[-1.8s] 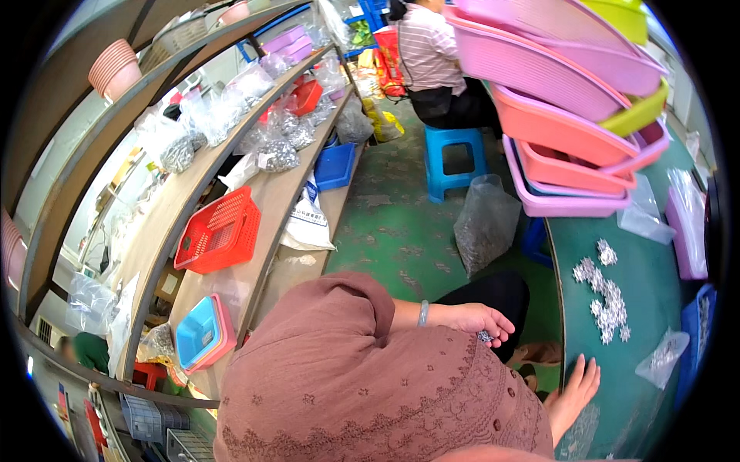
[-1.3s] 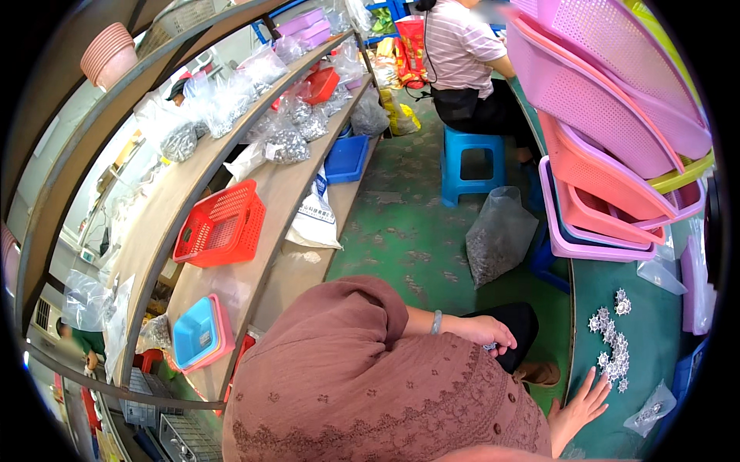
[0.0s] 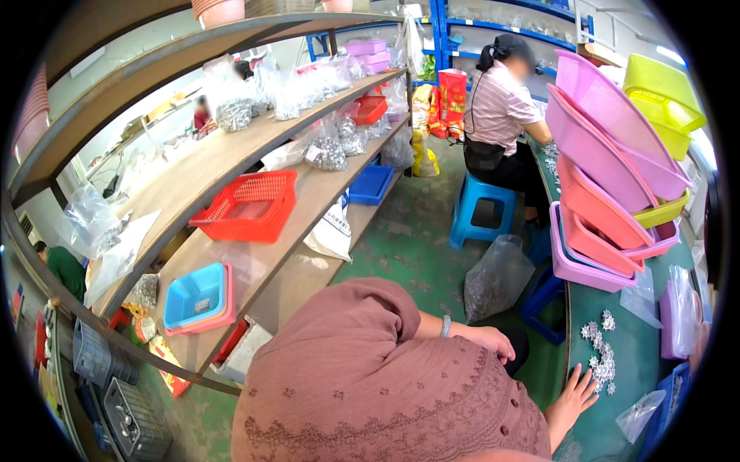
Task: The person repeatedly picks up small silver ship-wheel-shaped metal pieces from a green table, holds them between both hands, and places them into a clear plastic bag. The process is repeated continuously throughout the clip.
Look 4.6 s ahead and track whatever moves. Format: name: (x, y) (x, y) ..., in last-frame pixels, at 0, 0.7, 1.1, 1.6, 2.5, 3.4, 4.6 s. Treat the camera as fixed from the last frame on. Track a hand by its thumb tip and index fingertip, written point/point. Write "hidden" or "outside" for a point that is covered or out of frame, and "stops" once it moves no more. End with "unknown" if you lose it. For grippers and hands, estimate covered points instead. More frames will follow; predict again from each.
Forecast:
right hand: (565, 404)/(583, 368) (564, 407)/(585, 369) (563, 409)/(583, 368) (564, 404)/(582, 370) (562, 413)/(582, 381) (564, 417)/(585, 385) unknown

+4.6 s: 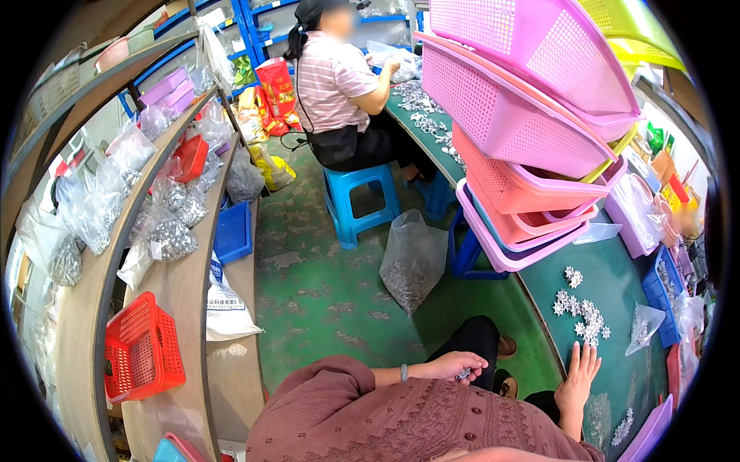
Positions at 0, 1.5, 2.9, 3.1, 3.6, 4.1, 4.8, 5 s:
silver ship-wheel charm: hidden hidden hidden hidden (604, 385) (602, 377) (596, 370) (594, 366)
small bunch of silver ship-wheel charms: (462, 374) (472, 381) (594, 390) (605, 383) (601, 384) (585, 378) (580, 367) (578, 363)
left hand: (480, 364)/(484, 366) (490, 372)/(494, 374) (603, 385)/(607, 378) (614, 375)/(614, 373) (609, 373)/(616, 373) (597, 368)/(601, 373) (598, 360)/(595, 366) (595, 355)/(593, 363)

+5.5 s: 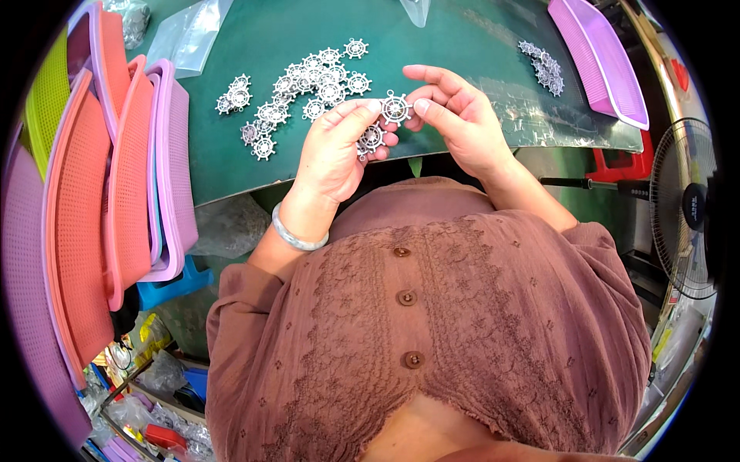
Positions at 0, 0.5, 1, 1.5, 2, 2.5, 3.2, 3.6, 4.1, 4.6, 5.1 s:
silver ship-wheel charm: (394, 109) (377, 107) (382, 94) (417, 56) (424, 38) (427, 40) (425, 45) (427, 46) (428, 47) stops
small bunch of silver ship-wheel charms: (370, 139) (353, 139) (358, 124) (389, 86) (399, 66) (403, 65) (402, 68) stops
left hand: (371, 101)/(387, 107) (353, 102)/(366, 107) (360, 88)/(372, 93) (393, 51)/(404, 55) (404, 33)/(413, 36) (408, 35)/(417, 38) (406, 41)/(413, 43) unknown
right hand: (418, 104)/(405, 75) (398, 100)/(386, 73) (403, 89)/(394, 58) (437, 56)/(425, 24) (444, 38)/(427, 11) (446, 41)/(432, 15) (445, 49)/(428, 20) unknown

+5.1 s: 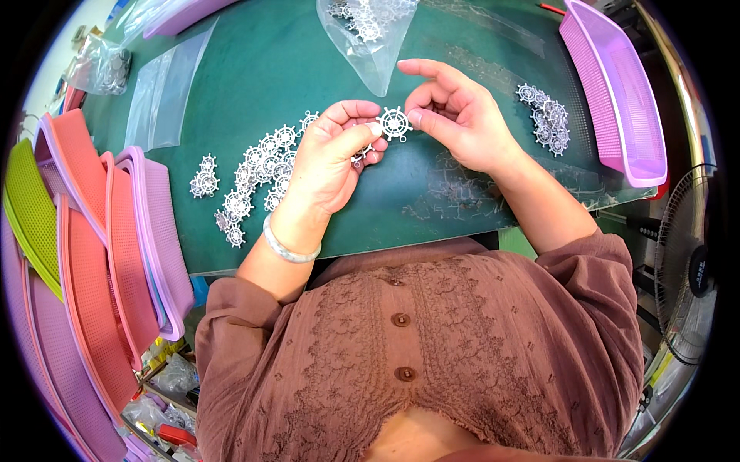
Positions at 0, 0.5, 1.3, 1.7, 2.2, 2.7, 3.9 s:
silver ship-wheel charm: (394, 124) (396, 124) (399, 124) (396, 126) (412, 125) (428, 154) (447, 170)
small bunch of silver ship-wheel charms: (361, 154) (362, 156) (366, 158) (364, 161) (388, 163) (403, 200) (408, 202)
left hand: (377, 124)/(376, 111) (379, 125)/(379, 112) (381, 130)/(385, 115) (384, 133)/(386, 117) (393, 133)/(398, 125) (417, 171)/(416, 143) (437, 186)/(431, 161)
right hand: (414, 115)/(400, 71) (415, 114)/(401, 73) (415, 114)/(401, 74) (419, 116)/(402, 76) (424, 114)/(406, 73) (453, 138)/(437, 91) (465, 155)/(454, 119)

